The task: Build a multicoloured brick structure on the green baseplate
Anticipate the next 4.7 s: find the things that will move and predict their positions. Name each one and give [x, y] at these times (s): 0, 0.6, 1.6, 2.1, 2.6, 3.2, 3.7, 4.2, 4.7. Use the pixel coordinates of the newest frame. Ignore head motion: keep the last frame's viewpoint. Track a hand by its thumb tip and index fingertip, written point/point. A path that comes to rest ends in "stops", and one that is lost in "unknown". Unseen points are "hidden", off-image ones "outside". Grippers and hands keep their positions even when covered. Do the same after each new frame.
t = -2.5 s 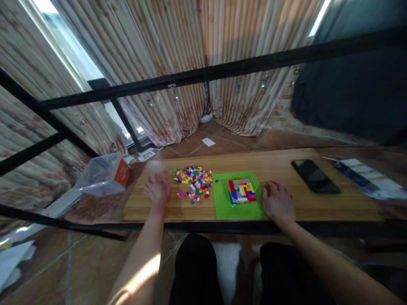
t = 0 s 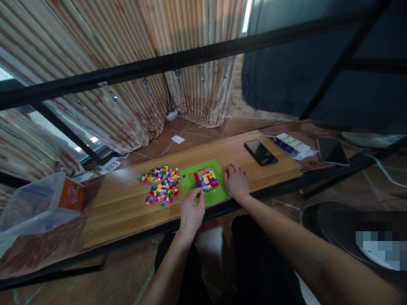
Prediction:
small green brick: [205, 191] [193, 190] hidden hidden hidden hidden hidden hidden hidden
left hand: [202, 194]/[206, 191] [191, 191]/[193, 187] [174, 193]/[178, 189] [157, 182]/[159, 179] [158, 183]/[161, 180] [196, 190]/[199, 187] [214, 186]/[217, 184] stops

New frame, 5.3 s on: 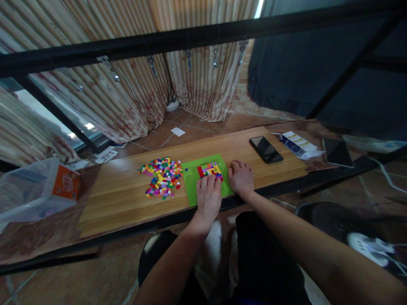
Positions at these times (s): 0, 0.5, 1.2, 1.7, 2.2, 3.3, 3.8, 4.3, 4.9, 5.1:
small dark brick: hidden hidden hidden hidden hidden hidden [190, 181] [214, 177] hidden hidden
left hand: [219, 185]/[222, 182] [205, 186]/[211, 177] [164, 193]/[170, 190] [173, 189]/[175, 185] [173, 185]/[176, 183] [188, 182]/[190, 183] [193, 179]/[196, 179] [215, 180]/[218, 178] [220, 180]/[222, 180] [220, 180]/[222, 179]

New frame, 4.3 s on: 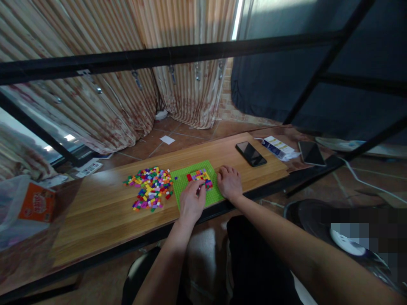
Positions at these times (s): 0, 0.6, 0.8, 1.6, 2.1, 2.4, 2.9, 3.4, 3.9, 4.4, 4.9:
left hand: [204, 187]/[207, 185] [210, 187]/[212, 186] [210, 186]/[212, 185] [209, 185]/[211, 186] [210, 190]/[213, 186] [210, 191]/[212, 186] [184, 191]/[189, 179] [168, 196]/[171, 193] [175, 191]/[178, 191] [205, 190]/[209, 188] [214, 185]/[215, 184]

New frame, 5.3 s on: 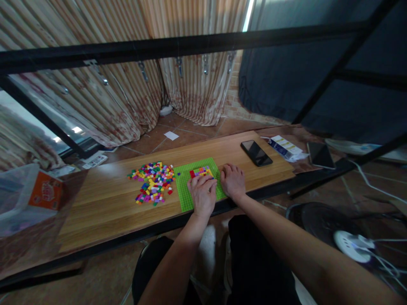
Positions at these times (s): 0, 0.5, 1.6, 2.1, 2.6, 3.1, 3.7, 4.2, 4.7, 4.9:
left hand: [216, 183]/[218, 183] [215, 183]/[217, 184] [201, 191]/[208, 178] [147, 194]/[150, 186] [147, 197]/[151, 191] [155, 191]/[158, 190] [157, 191]/[161, 188] [154, 193]/[159, 189] [163, 203]/[168, 202] [164, 203]/[168, 203]

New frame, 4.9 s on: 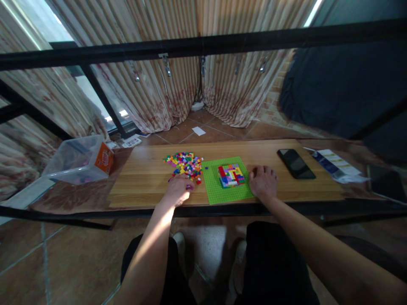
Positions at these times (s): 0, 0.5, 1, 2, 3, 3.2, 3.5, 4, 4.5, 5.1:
small purple brick: hidden [215, 183] [223, 182] [222, 180] [224, 181] hidden hidden hidden hidden hidden
left hand: [191, 190]/[195, 191] [216, 184]/[220, 185] [224, 185]/[227, 186] [222, 183]/[224, 183] [223, 183]/[227, 185] [224, 183]/[227, 185] [224, 186]/[228, 187] [225, 188]/[227, 186] [190, 173]/[193, 167] [172, 175]/[175, 174]

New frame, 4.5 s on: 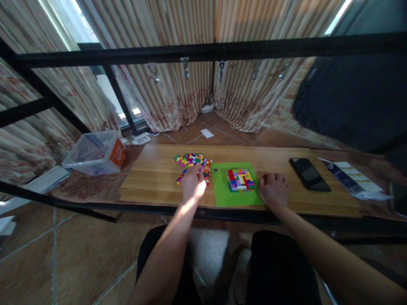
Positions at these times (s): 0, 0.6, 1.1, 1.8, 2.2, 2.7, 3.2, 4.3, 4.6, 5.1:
left hand: [200, 173]/[202, 168] [181, 174]/[184, 174] [204, 175]/[208, 172] [236, 188]/[237, 189] [236, 188]/[236, 188] [236, 189]/[237, 190] [235, 191]/[238, 191] [183, 176]/[184, 178] [181, 175]/[182, 177] [185, 180]/[187, 179]

